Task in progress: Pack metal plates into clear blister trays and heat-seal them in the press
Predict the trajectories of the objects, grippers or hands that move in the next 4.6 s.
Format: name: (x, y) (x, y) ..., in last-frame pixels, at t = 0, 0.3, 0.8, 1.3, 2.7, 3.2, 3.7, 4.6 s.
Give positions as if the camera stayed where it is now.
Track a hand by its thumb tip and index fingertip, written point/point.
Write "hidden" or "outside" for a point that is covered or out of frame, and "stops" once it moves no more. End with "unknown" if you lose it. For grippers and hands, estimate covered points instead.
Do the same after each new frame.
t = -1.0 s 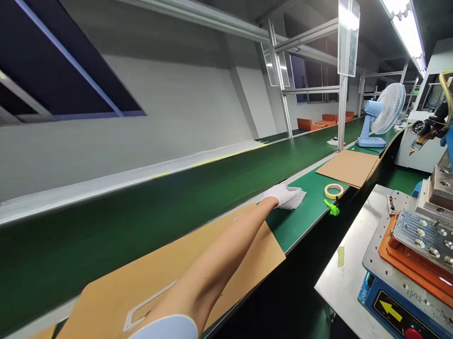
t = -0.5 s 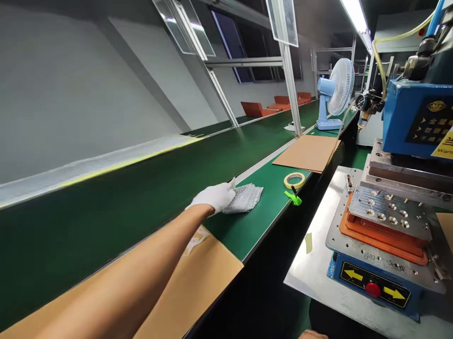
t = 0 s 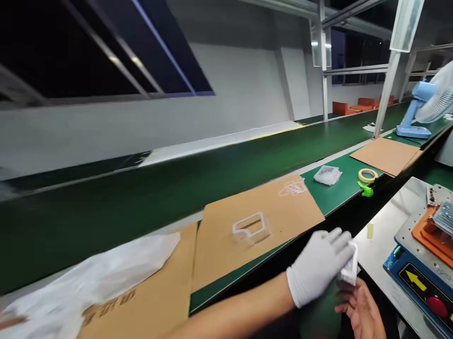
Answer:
black and silver metal plate: (350, 264) (325, 321) outside outside outside outside (252, 333) (247, 291)
small bubble wrap bag: (350, 264) (325, 321) outside outside hidden hidden hidden hidden
left hand: (346, 255)/(353, 245) outside/(320, 294) outside outside outside outside outside/(257, 322) (260, 316)/(233, 268)
right hand: (357, 287)/(339, 283) (337, 307)/(334, 306) outside unknown

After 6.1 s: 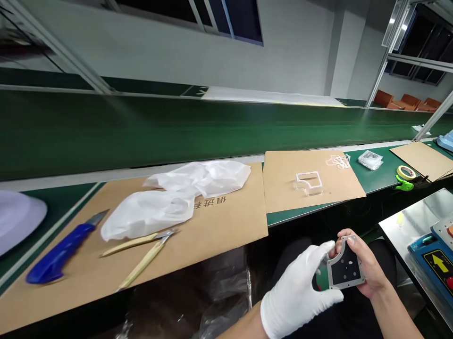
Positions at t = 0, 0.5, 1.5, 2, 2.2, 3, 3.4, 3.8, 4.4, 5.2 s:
black and silver metal plate: (345, 266) (340, 291) (304, 197) (308, 182) (308, 182) (308, 183) (308, 184) (309, 183) (306, 180) (311, 182)
left hand: (336, 294)/(335, 245) outside/(341, 271) (307, 202)/(308, 185) (309, 184)/(308, 177) (310, 185)/(307, 179) (310, 189)/(309, 179) (309, 193)/(306, 180) (302, 178)/(304, 179) (295, 167)/(298, 167) (320, 172)/(317, 172)
right hand: (348, 236)/(341, 236) (341, 237)/(318, 260) (326, 185)/(327, 181) (309, 194)/(312, 167) (309, 194)/(310, 168) (308, 194)/(310, 169) (309, 195)/(311, 170) (310, 194)/(308, 179) (314, 189)/(311, 181) (350, 219)/(348, 206)

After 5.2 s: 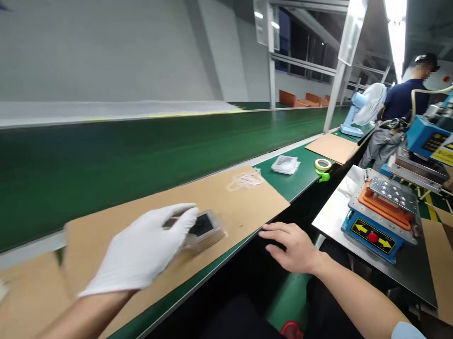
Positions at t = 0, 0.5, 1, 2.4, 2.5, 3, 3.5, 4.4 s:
perforated metal cover plate: (393, 193) (393, 193) (393, 193) (393, 193) (393, 193) (393, 193) (392, 201) (334, 196)
right hand: (268, 246)/(258, 233) (385, 200)/(384, 191) (379, 199)/(382, 188) (379, 200)/(380, 186) (379, 200)/(380, 186) (380, 200)/(381, 187) (406, 217)/(414, 209) (389, 205)/(392, 197)

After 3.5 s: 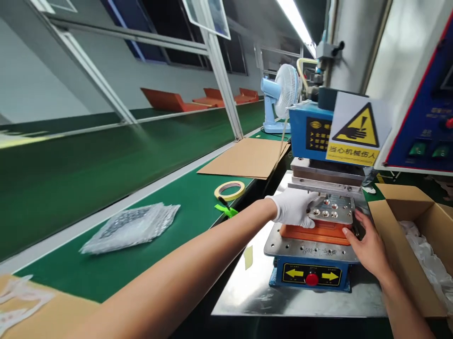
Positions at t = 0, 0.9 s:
perforated metal cover plate: (331, 207) (238, 247)
left hand: (313, 227)/(317, 203) (242, 272)/(232, 255)
right hand: (347, 227)/(355, 210) (327, 217)/(329, 203)

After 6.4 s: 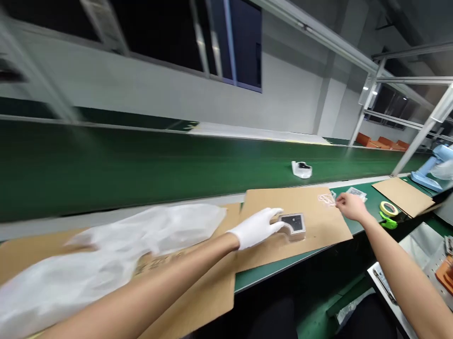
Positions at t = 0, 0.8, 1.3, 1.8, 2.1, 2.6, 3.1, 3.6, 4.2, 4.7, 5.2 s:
black and silver metal plate: (292, 223) (295, 228) (350, 280) outside outside outside outside outside hidden hidden hidden
clear blister tray: (293, 228) (294, 231) (349, 283) outside outside outside outside outside hidden hidden hidden
perforated metal cover plate: (386, 282) (386, 282) (386, 282) (386, 282) (386, 282) (395, 280) (400, 264) outside outside outside outside
left hand: (282, 223)/(282, 212) (295, 241)/(287, 216) (350, 307)/(337, 247) outside/(427, 307) (397, 307)/(400, 283) (394, 298)/(398, 265) (406, 281)/(394, 257) outside outside unknown
right hand: (338, 203)/(336, 203) (295, 239)/(307, 213) (375, 293)/(376, 262) outside outside outside outside outside outside outside outside

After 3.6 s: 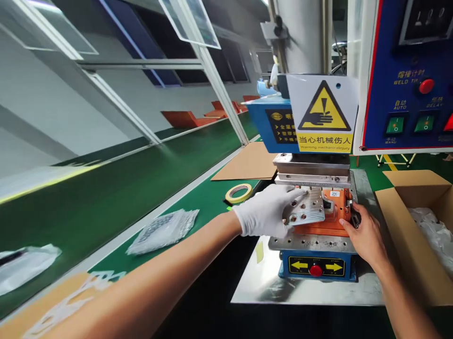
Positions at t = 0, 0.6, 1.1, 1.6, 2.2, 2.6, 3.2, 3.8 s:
perforated metal cover plate: (306, 207) (327, 205) (331, 202) (335, 200) (322, 196) stops
left hand: (290, 227)/(301, 203) (313, 216)/(313, 209) unknown
right hand: (343, 218)/(350, 204) (341, 221)/(347, 207) (343, 222)/(347, 202) (345, 222)/(348, 202) (298, 212)/(293, 201) (287, 208)/(291, 204) (290, 210)/(291, 203) (287, 210)/(287, 204)

